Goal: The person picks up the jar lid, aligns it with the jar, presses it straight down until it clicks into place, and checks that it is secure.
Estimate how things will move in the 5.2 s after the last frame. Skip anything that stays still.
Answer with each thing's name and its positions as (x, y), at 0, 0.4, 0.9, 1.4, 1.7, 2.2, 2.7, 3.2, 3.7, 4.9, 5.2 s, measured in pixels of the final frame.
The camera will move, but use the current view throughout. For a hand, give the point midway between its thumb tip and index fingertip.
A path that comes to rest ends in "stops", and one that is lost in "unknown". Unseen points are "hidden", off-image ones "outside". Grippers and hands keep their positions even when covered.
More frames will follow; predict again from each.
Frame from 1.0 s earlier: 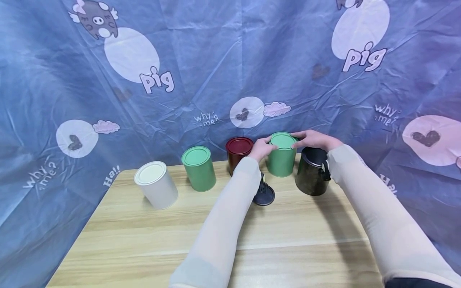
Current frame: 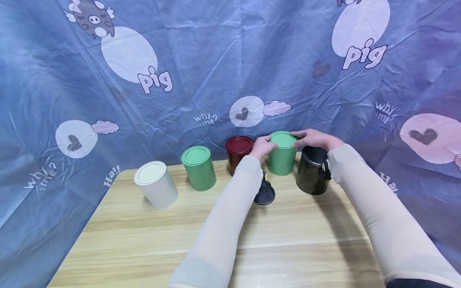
left hand: (280, 139) (280, 139) (280, 139) (279, 139) (279, 139) (281, 139) (278, 141) (274, 161) (265, 179) (259, 194) (260, 196)

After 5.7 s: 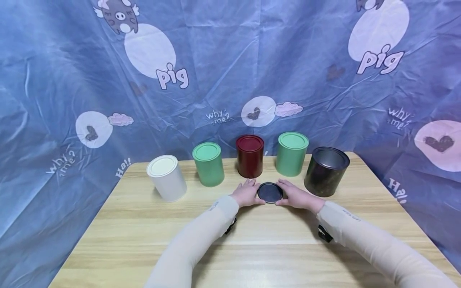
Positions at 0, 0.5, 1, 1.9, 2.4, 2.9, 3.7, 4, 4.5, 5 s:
black round jar lid: (270, 193) (270, 193) (270, 193) (273, 184) (276, 172) (292, 161) (326, 151) (333, 150) (334, 150) (331, 153)
left hand: (268, 195) (269, 195) (269, 195) (271, 185) (274, 172) (289, 162) (323, 150) (330, 149) stops
right hand: (281, 195) (282, 195) (283, 194) (285, 186) (288, 174) (307, 162) (343, 151) (350, 151) (349, 149) (348, 152)

